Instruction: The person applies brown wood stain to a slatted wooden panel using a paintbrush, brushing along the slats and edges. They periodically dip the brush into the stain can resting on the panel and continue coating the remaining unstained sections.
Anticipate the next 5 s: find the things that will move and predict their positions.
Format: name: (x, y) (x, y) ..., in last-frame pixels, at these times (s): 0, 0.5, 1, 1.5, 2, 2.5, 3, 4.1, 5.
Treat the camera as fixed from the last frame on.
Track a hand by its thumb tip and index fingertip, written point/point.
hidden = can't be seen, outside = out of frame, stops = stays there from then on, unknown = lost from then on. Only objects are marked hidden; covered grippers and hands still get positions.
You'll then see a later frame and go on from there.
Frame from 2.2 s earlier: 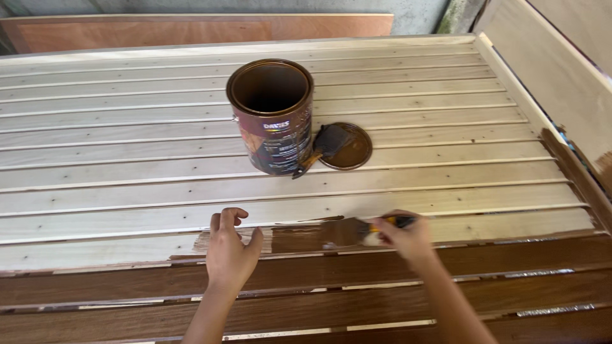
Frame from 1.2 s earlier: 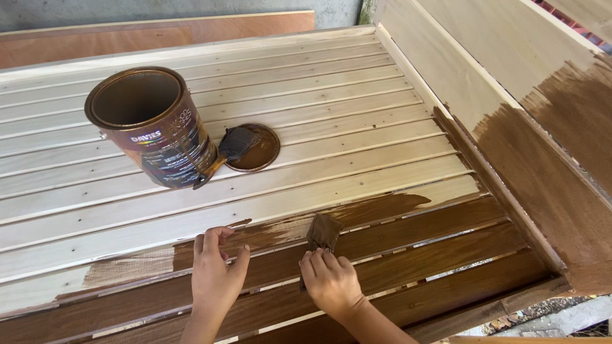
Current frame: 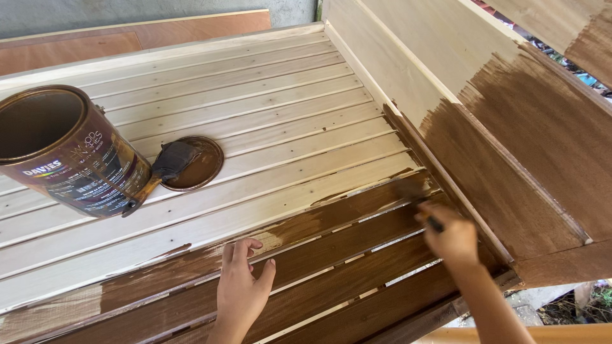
paintbrush with yellow and black handle: (422, 204) (438, 205) (444, 197) (430, 217) (440, 210) (448, 186) (463, 186) (402, 204) (426, 165)
left hand: (272, 264)/(258, 246) (305, 265)/(293, 245) (306, 265)/(293, 247) (299, 271)/(287, 253) (309, 269)/(296, 252) (310, 268)/(296, 251) (289, 271)/(279, 252) (287, 267)/(276, 252) (269, 270)/(258, 254)
right hand: (425, 216)/(422, 206) (433, 211)/(440, 205) (448, 202)/(447, 198) (433, 224)/(436, 212) (438, 219)/(444, 211) (452, 175)/(459, 180) (477, 179)/(480, 190) (403, 219)/(402, 209) (422, 172)/(427, 159)

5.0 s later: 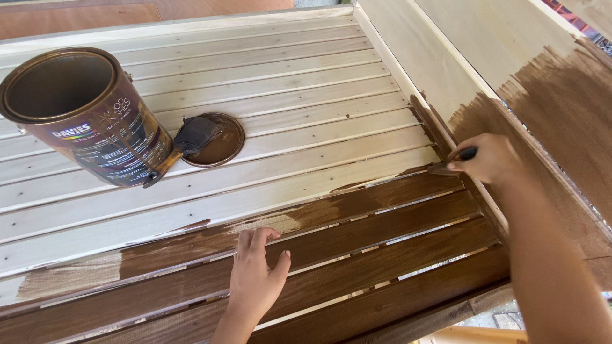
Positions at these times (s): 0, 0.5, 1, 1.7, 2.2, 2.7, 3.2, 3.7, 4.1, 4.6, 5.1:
paintbrush with yellow and black handle: (451, 162) (259, 235) (385, 221) (450, 184) (243, 229) (84, 237) (345, 175) (354, 181) (115, 262) (344, 215) (249, 245)
left hand: (286, 255)/(275, 238) (196, 254)/(184, 243) (256, 257)/(244, 242) (227, 266)/(215, 251) (150, 285)/(137, 269) (32, 323)/(11, 312) (142, 264)/(131, 252) (152, 263)/(143, 251) (62, 307)/(45, 295) (127, 276)/(116, 263) (108, 292)/(95, 280)
right hand: (447, 169)/(452, 156) (253, 252)/(257, 247) (381, 234)/(381, 227) (445, 189)/(453, 182) (234, 269)/(234, 243) (77, 231)/(89, 242) (354, 166)/(362, 170) (339, 208)/(347, 193) (113, 284)/(111, 274) (357, 209)/(362, 215) (245, 282)/(231, 268)

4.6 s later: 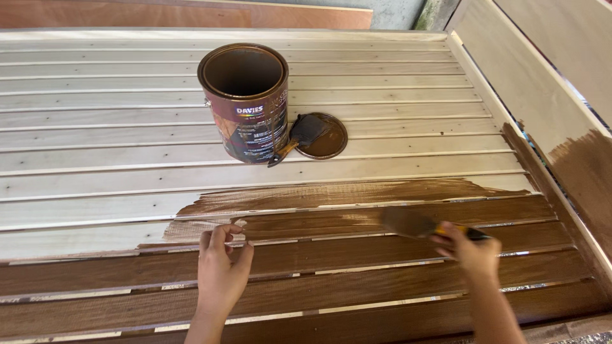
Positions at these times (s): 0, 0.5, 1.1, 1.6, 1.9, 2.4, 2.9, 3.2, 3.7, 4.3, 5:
paintbrush with yellow and black handle: (432, 228) (337, 240) (490, 241) (350, 236) (165, 255) (253, 242) (139, 233) (264, 225) (137, 216) (307, 200) (282, 202)
left hand: (248, 245)/(239, 232) (231, 256)/(222, 243) (267, 246)/(257, 231) (198, 256)/(185, 244) (104, 298)/(80, 287) (109, 294)/(91, 284) (122, 299)/(106, 289) (128, 292)/(111, 280) (152, 275)/(134, 263) (165, 263)/(155, 253) (188, 259)/(174, 247)
right hand: (449, 225)/(451, 232) (329, 274)/(320, 258) (512, 241)/(512, 249) (340, 271)/(342, 241) (152, 276)/(152, 270) (261, 259)/(254, 249) (159, 245)/(146, 236) (277, 239)/(265, 226) (142, 224)/(138, 215) (323, 197)/(320, 189) (305, 208)/(292, 200)

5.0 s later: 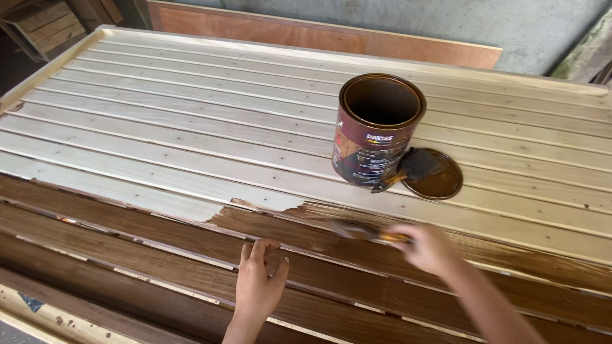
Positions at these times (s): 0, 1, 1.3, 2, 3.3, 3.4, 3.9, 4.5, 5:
paintbrush with yellow and black handle: (375, 234) (376, 246) (329, 245) (454, 184) (390, 64) (388, 68) (383, 82) (383, 74) (429, 57)
open maroon can of wood stain: (377, 130) (377, 130) (377, 130) (374, 132) (374, 92) stops
round stain-covered can lid: (431, 174) (431, 174) (431, 174) (424, 177) (424, 136) stops
worn paintbrush with dark bristles and stained handle: (407, 170) (407, 170) (407, 170) (405, 173) (408, 138) stops
left hand: (283, 263)/(275, 248) (265, 261)/(257, 248) (324, 223)/(317, 206) (373, 183)/(338, 160) (259, 235)/(236, 204) (268, 238)/(256, 206) (324, 156)/(317, 124) (330, 142)/(319, 111) (355, 152)/(346, 122)
right hand: (398, 247)/(386, 234) (391, 253)/(386, 247) (336, 247)/(336, 247) (454, 188)/(441, 197) (393, 58)/(404, 52) (386, 76)/(392, 67) (385, 96)/(375, 85) (387, 64)/(391, 62) (446, 30)/(452, 33)

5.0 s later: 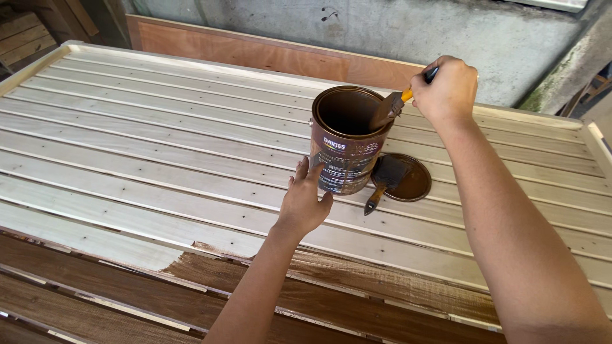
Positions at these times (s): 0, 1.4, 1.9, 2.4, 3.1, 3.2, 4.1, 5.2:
paintbrush with yellow and black handle: (403, 98) (453, 179) (430, 184) (456, 224) (459, 260) (508, 275) outside outside
left hand: (328, 194)/(318, 161) (339, 221)/(334, 184) (335, 238)/(330, 205) (339, 246)/(335, 213) (369, 286)/(368, 248) (385, 294)/(382, 256) (449, 320)/(444, 276) outside/(504, 308)
right hand: (419, 74)/(425, 76) (479, 173)/(474, 183) (436, 180)/(453, 182) (483, 228)/(479, 228) (485, 260)/(485, 262) (540, 275)/(539, 278) outside outside

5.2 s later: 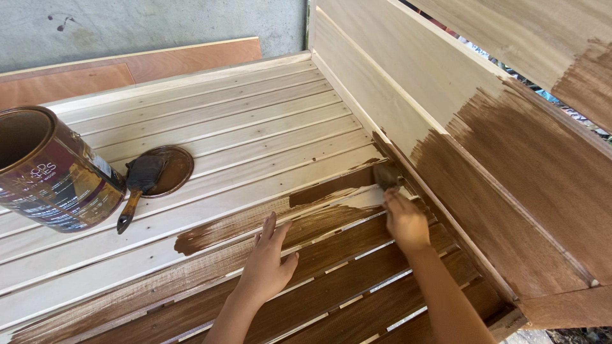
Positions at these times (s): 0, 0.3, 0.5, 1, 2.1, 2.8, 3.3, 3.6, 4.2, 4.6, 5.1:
paintbrush with yellow and black handle: (390, 189) (395, 202) (397, 196) (395, 217) (315, 246) (402, 182) (131, 286) (217, 225) (207, 236) (328, 194) (252, 211)
left hand: (297, 254)/(288, 220) (297, 258)/(288, 223) (302, 258)/(294, 224) (293, 266)/(284, 230) (270, 261)/(258, 227) (225, 257)/(211, 227) (112, 296)/(88, 263) (86, 306)/(60, 278) (132, 317)/(108, 291) (150, 311)/(129, 279) (168, 297)/(144, 266)
right hand: (382, 202)/(380, 196) (387, 213)/(388, 204) (392, 216)/(395, 206) (391, 228)/(391, 221) (318, 269)/(309, 260) (401, 186)/(404, 182) (127, 316)/(119, 301) (234, 216)/(237, 214) (227, 215)/(239, 217) (340, 183)/(347, 185) (268, 200)/(266, 198)

